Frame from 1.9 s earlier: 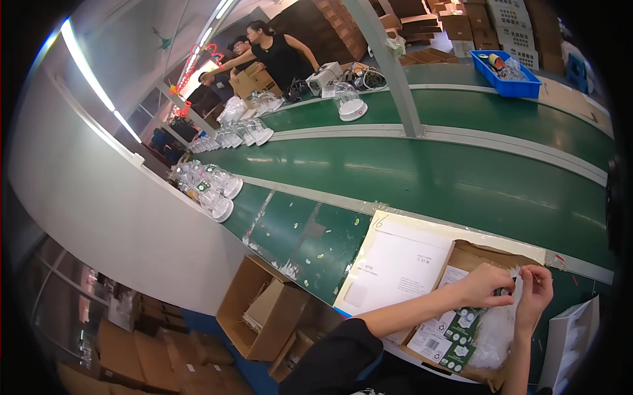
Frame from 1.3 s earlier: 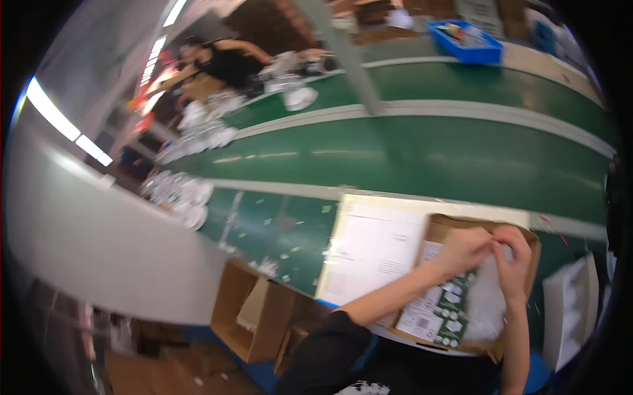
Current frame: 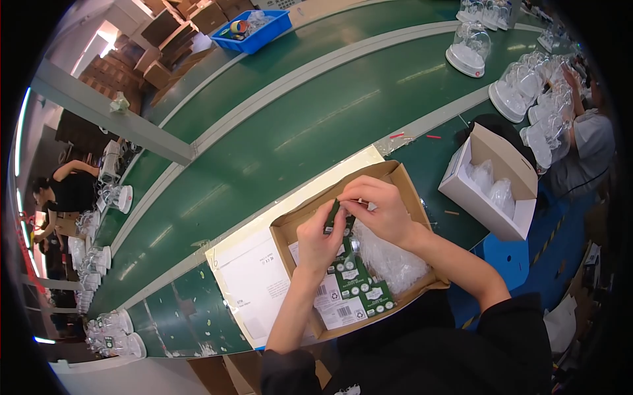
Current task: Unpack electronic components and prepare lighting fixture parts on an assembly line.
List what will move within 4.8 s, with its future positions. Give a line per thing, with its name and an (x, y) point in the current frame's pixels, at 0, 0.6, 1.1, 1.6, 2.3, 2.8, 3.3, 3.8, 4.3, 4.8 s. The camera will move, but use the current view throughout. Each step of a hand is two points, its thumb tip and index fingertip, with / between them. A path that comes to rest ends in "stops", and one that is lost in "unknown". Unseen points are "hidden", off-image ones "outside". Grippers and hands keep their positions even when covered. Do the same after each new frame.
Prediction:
green and white hang tag: (333, 215) (333, 221) (337, 220) (335, 212) (340, 222) (348, 235) (361, 226) (371, 207) (368, 218) (362, 204)
right hand: (348, 204)/(344, 198) (345, 209)/(344, 204) (348, 210)/(345, 205) (347, 204)/(343, 198) (342, 210)/(340, 204) (340, 219)/(337, 214) (353, 209)/(350, 205) (374, 179)/(364, 179) (368, 180)/(358, 177) (365, 184)/(358, 181)

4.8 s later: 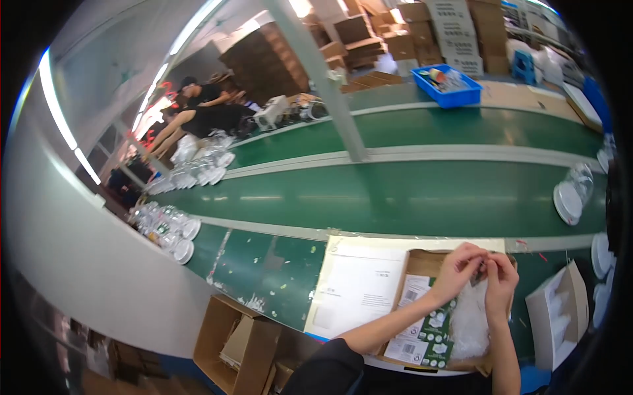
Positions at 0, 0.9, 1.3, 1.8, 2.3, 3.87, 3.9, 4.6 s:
green and white hang tag: (480, 275) (473, 278) (472, 278) (469, 280) (469, 277) (455, 283) (454, 282) (459, 279)
left hand: (478, 259)/(486, 253) (472, 262)/(475, 258) (472, 261)/(472, 243) (469, 261)/(470, 242) (469, 258)/(468, 237) (460, 249)/(459, 231) (460, 250)/(459, 231) (470, 253)/(467, 238)
right hand: (490, 261)/(487, 256) (486, 261)/(485, 250) (482, 261)/(480, 256) (479, 261)/(479, 259) (479, 262)/(479, 259) (469, 258)/(472, 257) (469, 258)/(472, 257) (474, 260)/(478, 256)

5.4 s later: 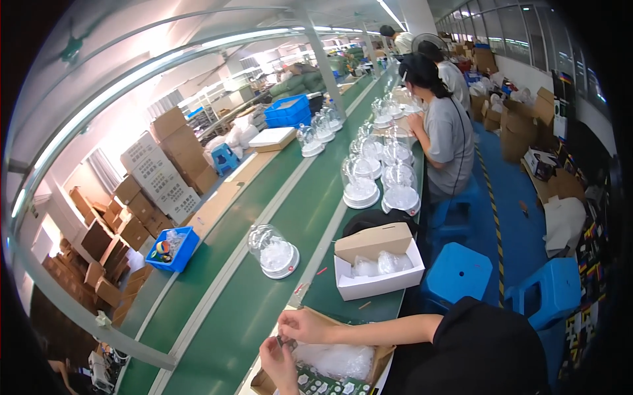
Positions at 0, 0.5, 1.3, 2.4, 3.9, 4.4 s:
clear dome lamp with white base: (273, 252) (273, 252) (273, 252) (273, 252) (273, 252) (248, 281)
green and white hang tag: (288, 343) (293, 341) (244, 247) (239, 259) (237, 271) (230, 289)
left hand: (283, 346)/(274, 340) (278, 348)/(278, 342) (243, 251)/(242, 245) (238, 260)/(236, 252) (237, 266)/(235, 263) (226, 267)/(228, 269)
right hand: (282, 329)/(283, 330) (290, 334)/(292, 333) (252, 235)/(254, 235) (245, 250)/(252, 249) (237, 262)/(242, 264) (363, 337)/(357, 333)

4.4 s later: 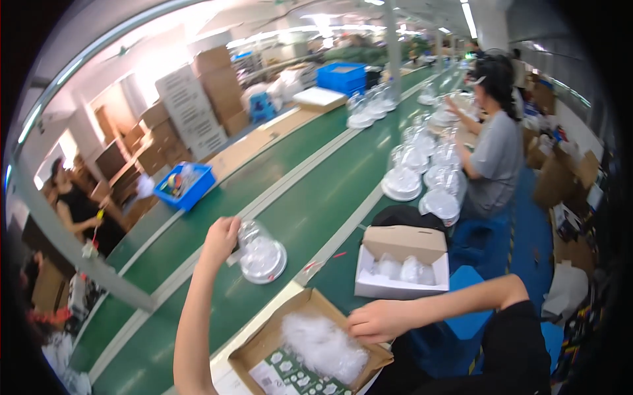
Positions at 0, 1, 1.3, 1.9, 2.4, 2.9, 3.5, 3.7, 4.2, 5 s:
clear dome lamp with white base: (260, 254) (186, 217) (191, 216) (174, 257) stops
green and white hang tag: (235, 257) hidden hidden (156, 227) (156, 227) (156, 227) hidden hidden hidden hidden
left hand: (236, 223)/(237, 224) (172, 217)/(168, 213) (173, 211)/(166, 203) (265, 277)/(263, 254) (308, 340)/(306, 327) (282, 321)/(282, 321) (265, 317)/(267, 319) (259, 317)/(261, 317) (253, 318)/(259, 331) (249, 316)/(254, 327)
right hand: (361, 340)/(357, 334) (376, 331)/(373, 326) (377, 332)/(374, 326) (377, 331)/(376, 329) (321, 332)/(317, 325) (297, 327)/(292, 316) (292, 322)/(289, 323) (289, 325)/(291, 329) (289, 322)/(293, 328) (290, 324)/(287, 324)

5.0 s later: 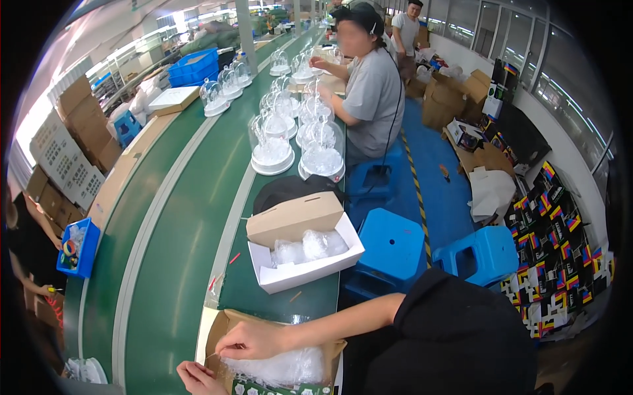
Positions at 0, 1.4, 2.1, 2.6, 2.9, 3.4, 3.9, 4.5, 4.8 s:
left hand: (188, 364)/(200, 371) (205, 359)/(207, 355) (187, 367)/(187, 362) (199, 358)/(200, 353) (201, 351)/(201, 345) (204, 348)/(203, 345) stops
right hand: (226, 355)/(224, 355) (229, 356)/(221, 350) (231, 359)/(229, 357) (239, 351)/(237, 348) (239, 343)/(238, 340) (240, 338)/(241, 339) (239, 336)/(240, 337) (238, 333)/(247, 338) (238, 337)/(247, 341)

